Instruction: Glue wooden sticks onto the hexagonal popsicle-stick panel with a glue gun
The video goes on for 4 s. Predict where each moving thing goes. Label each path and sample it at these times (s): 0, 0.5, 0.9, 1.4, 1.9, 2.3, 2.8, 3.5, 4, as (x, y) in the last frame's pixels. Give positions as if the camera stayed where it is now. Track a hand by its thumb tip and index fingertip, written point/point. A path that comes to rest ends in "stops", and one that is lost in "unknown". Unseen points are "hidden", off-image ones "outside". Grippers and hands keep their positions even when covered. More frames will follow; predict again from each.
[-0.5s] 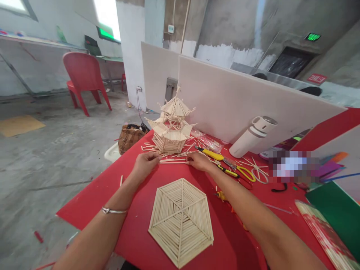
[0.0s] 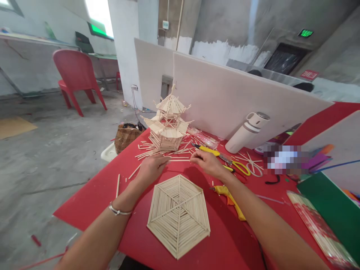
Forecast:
thin wooden stick: (179, 160) (183, 163) (174, 171) (172, 173) (170, 176) (168, 179) stops
yellow hot glue gun: (228, 197) (228, 197) (228, 197) (220, 187) (227, 192) (232, 197) stops
left hand: (168, 163)/(171, 160) (173, 168)/(174, 170) (165, 174)/(163, 179) unknown
right hand: (192, 159)/(191, 160) (195, 160)/(193, 159) (185, 169)/(184, 170) (210, 183)/(207, 180) (226, 196)/(222, 194) (199, 192)/(195, 192) (184, 174)/(180, 172) stops

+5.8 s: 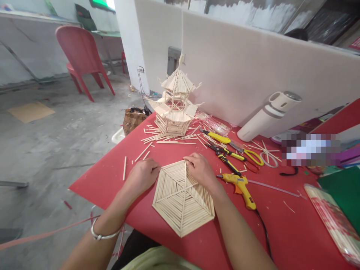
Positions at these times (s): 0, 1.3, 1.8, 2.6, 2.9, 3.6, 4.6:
thin wooden stick: (173, 164) (190, 132) (181, 129) (193, 134) (198, 135) (205, 136) (198, 139)
black and yellow cutting pliers: (226, 155) hidden (196, 166) (190, 168) (192, 167) (200, 168) (208, 183)
left hand: (158, 167)/(161, 173) (183, 147)/(178, 152) (175, 144)/(173, 148) (174, 157)/(175, 157) (179, 157)/(181, 155) (187, 155)/(183, 165) (183, 153)/(180, 157)

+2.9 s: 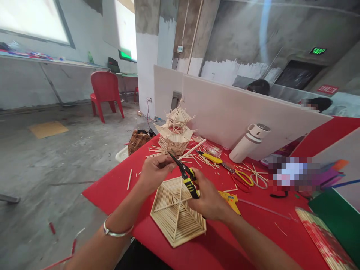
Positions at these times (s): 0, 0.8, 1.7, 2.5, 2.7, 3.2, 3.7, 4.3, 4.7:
thin wooden stick: (191, 151) (196, 152) (192, 154) (195, 148) (195, 147) (176, 161) (176, 173) (176, 176) (175, 177)
black and yellow cutting pliers: (187, 176) (193, 177) (198, 187) (208, 174) (209, 170) (215, 168) stops
left hand: (177, 165)/(178, 165) (182, 164)/(180, 172) (180, 163)/(178, 168) (201, 150)/(196, 159) (195, 148)/(193, 154) (173, 167)/(173, 168) (167, 176)/(168, 180) stops
right hand: (191, 199)/(185, 176) (197, 198)/(191, 175) (207, 213)/(189, 193) (219, 185)/(213, 167) (220, 181)/(214, 163) (207, 168)/(205, 162) (185, 176)/(181, 170) (181, 178)/(180, 173) (181, 178)/(180, 176)

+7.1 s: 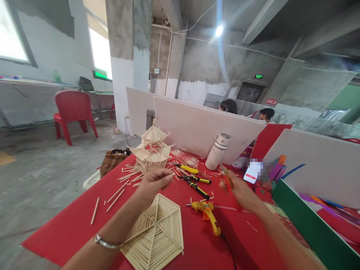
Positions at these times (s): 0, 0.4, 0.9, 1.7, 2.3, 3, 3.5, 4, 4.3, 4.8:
thin wooden stick: hidden (154, 185) (139, 190) (60, 215) (69, 222) (143, 184) (156, 189) (156, 191) (154, 190) (148, 191)
scissors with red and yellow handles: (228, 182) (181, 195) (173, 199) (120, 215) (117, 217) (218, 179) (210, 182) stops
right hand: (219, 182)/(220, 179) (179, 208)/(186, 198) (165, 217)/(181, 207) (108, 236)/(135, 216) (109, 238)/(134, 218) (214, 183)/(220, 184) (202, 186)/(203, 182) (160, 191)/(160, 194) (168, 189)/(167, 184) (216, 224)/(217, 219)

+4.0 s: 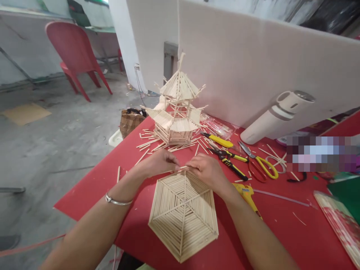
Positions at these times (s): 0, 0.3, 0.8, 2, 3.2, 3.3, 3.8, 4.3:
thin wooden stick: (181, 167) (178, 165) (170, 166) (167, 163) stops
yellow hot glue gun: (246, 194) (246, 194) (243, 191) (177, 168) stops
left hand: (179, 170)/(180, 172) (171, 169)/(173, 173) (172, 168)/(172, 169) (172, 164)/(169, 166) stops
right hand: (185, 167)/(185, 169) (197, 167)/(195, 159) (251, 207)/(251, 200) (180, 173)/(184, 165) stops

